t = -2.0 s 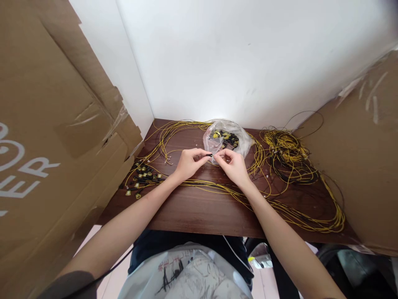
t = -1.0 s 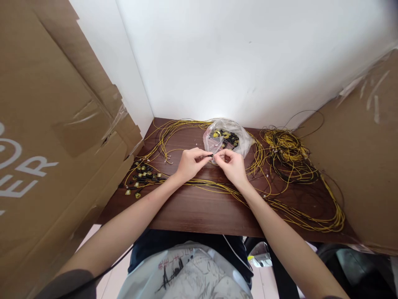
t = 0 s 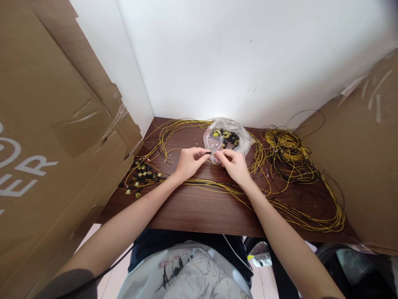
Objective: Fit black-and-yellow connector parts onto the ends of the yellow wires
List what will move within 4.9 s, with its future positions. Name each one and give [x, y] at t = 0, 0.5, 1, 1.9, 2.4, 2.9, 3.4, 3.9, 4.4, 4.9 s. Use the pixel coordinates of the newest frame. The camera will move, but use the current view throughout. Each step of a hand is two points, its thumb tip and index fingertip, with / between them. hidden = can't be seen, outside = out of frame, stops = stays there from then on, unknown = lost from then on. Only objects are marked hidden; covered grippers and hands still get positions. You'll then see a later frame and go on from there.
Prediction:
right hand: [217, 153]/[215, 160] [216, 154]/[214, 160] [216, 155]/[213, 160] [216, 154]/[215, 161] [216, 158]/[216, 160] stops

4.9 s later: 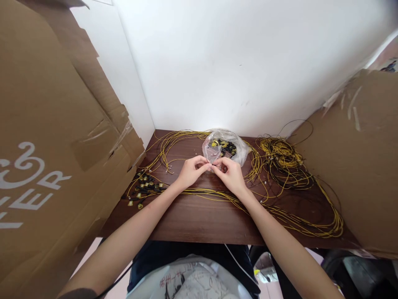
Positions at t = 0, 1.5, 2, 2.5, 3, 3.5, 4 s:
thin yellow and black wire pair: [214, 166] [223, 169] [223, 170] [223, 169] [209, 160] [205, 160] [204, 158]
left hand: [212, 165]/[211, 163] [212, 165]/[211, 166] [213, 166]/[212, 167] [211, 165]/[211, 166] [206, 158]/[206, 161] [206, 159]/[204, 162] [205, 157]/[202, 160]

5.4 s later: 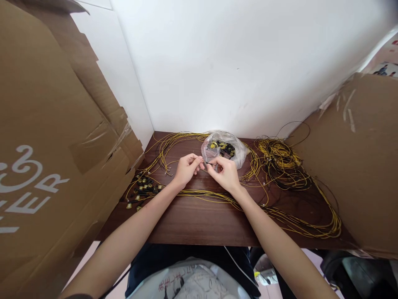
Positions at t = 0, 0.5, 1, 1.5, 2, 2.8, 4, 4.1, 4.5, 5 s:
left hand: [204, 157]/[202, 163] [207, 162]/[206, 169] [205, 158]/[206, 165] [205, 160]/[207, 162] [205, 158]/[205, 160] [206, 160]/[202, 165] [208, 163]/[206, 160] stops

